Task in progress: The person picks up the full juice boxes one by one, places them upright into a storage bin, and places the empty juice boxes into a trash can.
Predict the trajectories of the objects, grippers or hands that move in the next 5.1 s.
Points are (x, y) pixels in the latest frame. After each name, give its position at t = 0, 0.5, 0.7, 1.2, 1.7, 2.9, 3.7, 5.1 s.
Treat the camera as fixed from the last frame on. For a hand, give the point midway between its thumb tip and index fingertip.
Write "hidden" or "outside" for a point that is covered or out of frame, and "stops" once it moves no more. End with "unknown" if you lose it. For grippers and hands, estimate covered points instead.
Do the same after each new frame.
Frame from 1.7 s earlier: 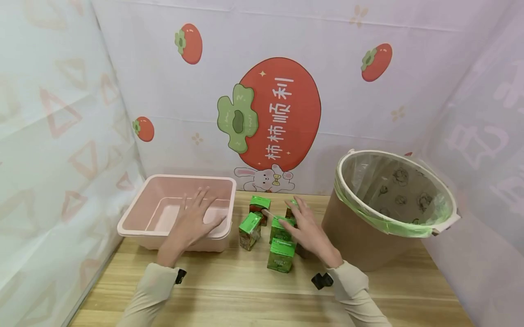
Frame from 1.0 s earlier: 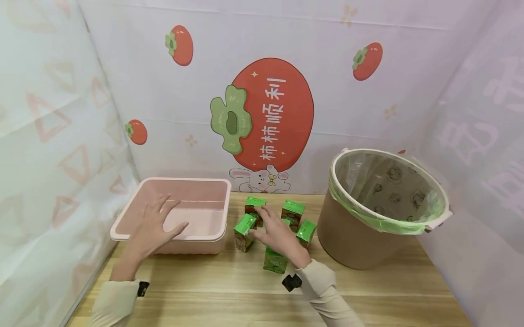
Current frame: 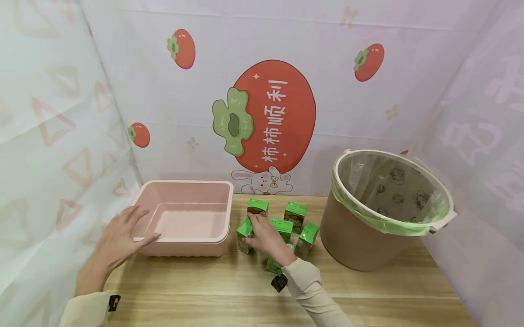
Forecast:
green-topped juice box: (245, 235) (244, 235) (245, 235) (246, 222) (235, 210) (202, 217) (205, 224) (205, 226)
left hand: (151, 224) (155, 215) stops
right hand: (244, 226) (245, 228) (244, 228) (244, 217) (231, 200) (198, 208) (200, 224) (216, 207)

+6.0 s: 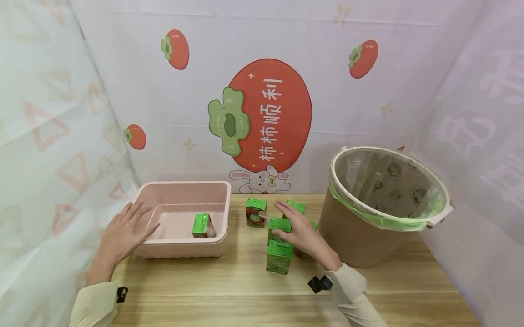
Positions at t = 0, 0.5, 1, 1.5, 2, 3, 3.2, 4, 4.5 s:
green-topped juice box: (308, 237) (308, 237) (305, 237) (306, 237) (307, 228) (296, 203) (282, 202) (220, 198) (190, 204)
right hand: (274, 218) (300, 226) (305, 230) (305, 232) (307, 221) (294, 196) (278, 193) (212, 192) (182, 199)

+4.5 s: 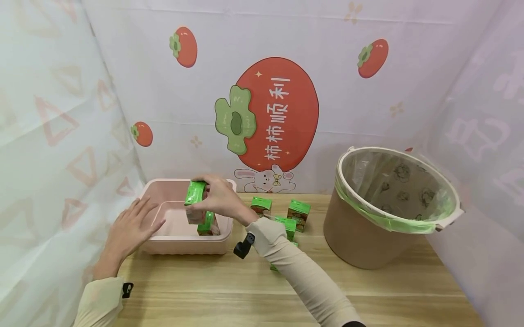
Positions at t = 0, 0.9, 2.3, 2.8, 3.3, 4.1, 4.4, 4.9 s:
green-topped juice box: (196, 202) (182, 216) (187, 225) stops
right hand: (188, 197) (174, 213) (181, 228) (179, 225) (186, 211) (239, 205) (260, 204) (295, 205)

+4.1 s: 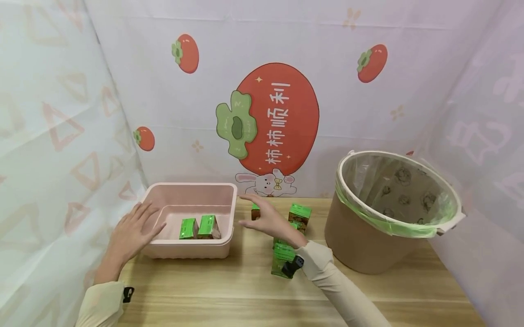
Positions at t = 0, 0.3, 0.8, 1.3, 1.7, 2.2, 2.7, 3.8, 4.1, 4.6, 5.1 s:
green-topped juice box with orange print: (299, 217) (299, 217) (299, 217) (299, 217) (298, 218) (298, 219) (298, 207) (253, 188) (239, 185) (214, 188) (204, 199)
right hand: (239, 209) (261, 208) (296, 208) (301, 212) (301, 213) (300, 213) (300, 199) (253, 177) (237, 174) (212, 178) (201, 191)

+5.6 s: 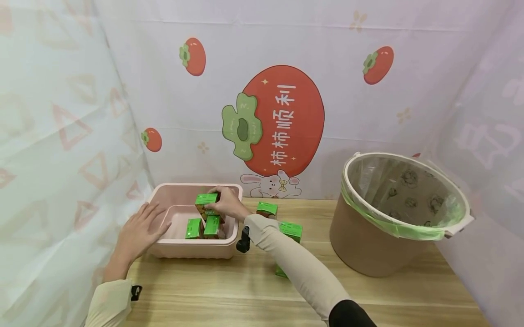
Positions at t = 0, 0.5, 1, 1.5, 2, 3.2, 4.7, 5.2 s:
right hand: (205, 201) (206, 206) (210, 208) (212, 209) (214, 200) (261, 207) (267, 211) (267, 210)

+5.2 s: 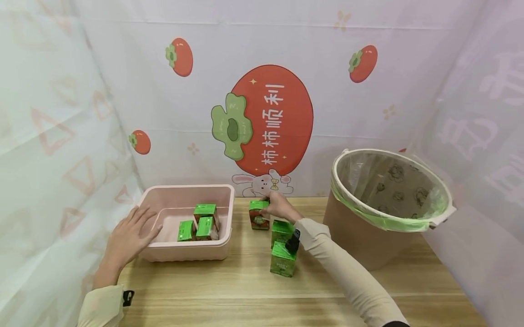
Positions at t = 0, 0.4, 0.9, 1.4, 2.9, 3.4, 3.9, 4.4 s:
green-topped juice box with red print: (259, 215) (260, 210) (259, 203) (254, 196) (197, 203) (175, 208) (163, 215) (161, 222)
right hand: (259, 209) (260, 206) (258, 196) (253, 187) (196, 195) (174, 199) (161, 207) (158, 215)

